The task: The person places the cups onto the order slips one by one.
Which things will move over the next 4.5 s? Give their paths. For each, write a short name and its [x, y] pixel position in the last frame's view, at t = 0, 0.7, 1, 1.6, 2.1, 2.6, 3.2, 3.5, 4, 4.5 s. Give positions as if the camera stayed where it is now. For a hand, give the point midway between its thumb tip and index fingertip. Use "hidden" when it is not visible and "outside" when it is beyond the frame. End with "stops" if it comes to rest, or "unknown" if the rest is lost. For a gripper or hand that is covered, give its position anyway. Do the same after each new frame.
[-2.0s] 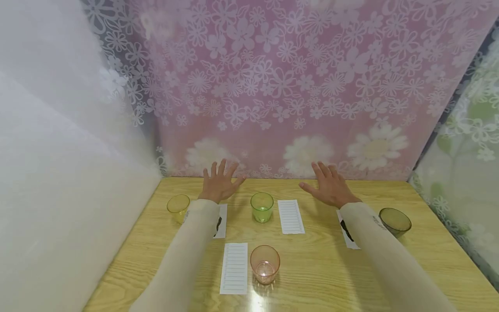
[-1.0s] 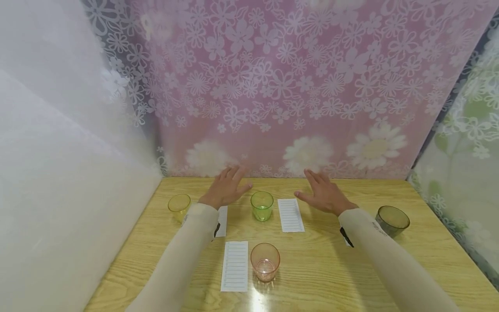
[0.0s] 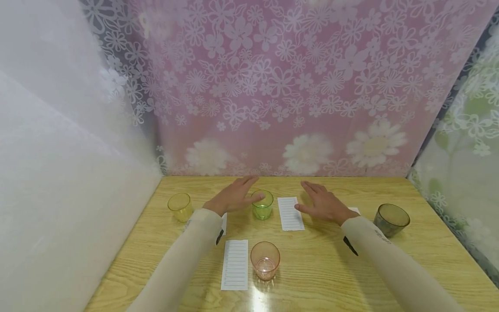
green glass cup: [263, 205] [263, 205] [263, 205] [263, 205] [262, 204] [263, 204] [264, 203] [267, 203] [272, 202] [278, 202]
left hand: [267, 185] [270, 193] [270, 197] [269, 198] [269, 199] [269, 200] [271, 199] [273, 198] [278, 198] [284, 197]
right hand: [303, 193] [303, 202] [302, 205] [300, 209] unknown

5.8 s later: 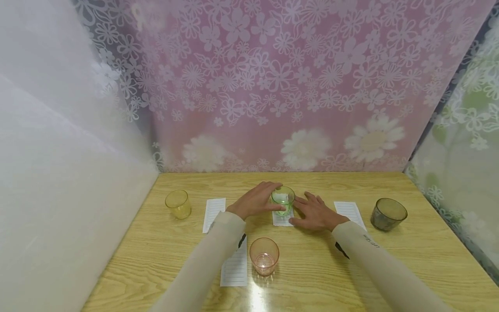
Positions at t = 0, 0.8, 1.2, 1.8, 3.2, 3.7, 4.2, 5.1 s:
left hand: [289, 196] [285, 187] [272, 184] [252, 180] [207, 175] [197, 177] [189, 180] [186, 190]
right hand: [295, 209] [296, 196] [294, 189] [282, 182] [238, 184] [226, 184] [219, 186] [218, 199]

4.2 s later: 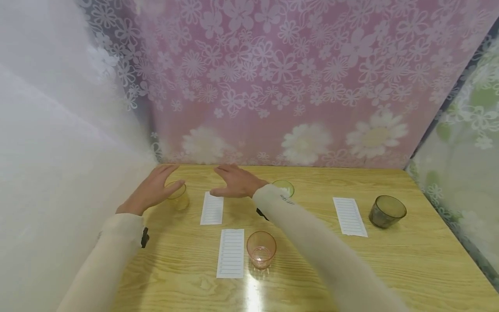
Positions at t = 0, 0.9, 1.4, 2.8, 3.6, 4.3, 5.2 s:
yellow glass cup: [179, 197] [179, 197] [179, 197] [174, 195] [178, 193] [186, 191] [198, 191]
left hand: [188, 172] [184, 183] [184, 187] [182, 189] [186, 188] [195, 187] [206, 187]
right hand: [218, 179] [217, 193] [219, 202] [224, 211] [221, 208] stops

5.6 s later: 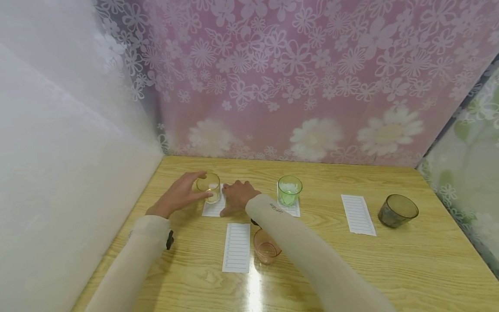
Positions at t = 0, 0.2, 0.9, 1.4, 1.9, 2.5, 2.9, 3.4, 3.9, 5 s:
left hand: [216, 182] [217, 183] [219, 184] [220, 184] [216, 180] [212, 180] [218, 180] [228, 187] [233, 200] [236, 236]
right hand: [226, 201] [226, 201] [226, 201] [227, 201] [232, 197] [242, 191] [252, 185] [260, 188] [271, 199] [276, 232]

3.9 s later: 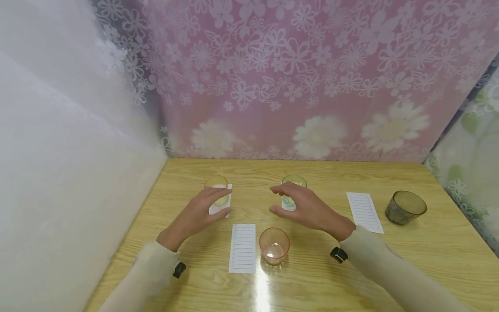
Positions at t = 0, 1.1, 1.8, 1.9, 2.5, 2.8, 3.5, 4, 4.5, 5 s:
pink glass cup: [274, 245] [274, 245] [274, 245] [274, 246] [271, 244] [268, 242] [260, 241] [256, 242] stops
white order slip: [242, 248] [242, 248] [242, 248] [243, 248] [247, 249] [248, 249] [253, 252] [254, 256] stops
left hand: [236, 201] [240, 237] [240, 244] [240, 244] [245, 244] [246, 244] [251, 244] stops
right hand: [275, 199] [281, 232] [277, 244] [277, 245] [274, 243] [271, 242] [262, 240] [258, 241] [256, 239] [259, 235]

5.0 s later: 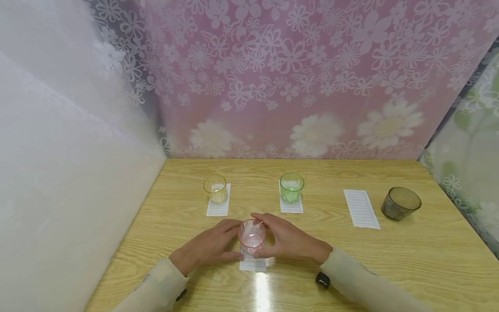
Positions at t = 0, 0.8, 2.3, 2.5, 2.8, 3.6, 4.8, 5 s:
left hand: [250, 240] [247, 219] [317, 187] [325, 185] [341, 180] [356, 181] [355, 204] [355, 204]
right hand: [257, 233] [295, 214] [360, 187] [367, 183] [380, 178] [413, 173] [415, 187] [415, 189]

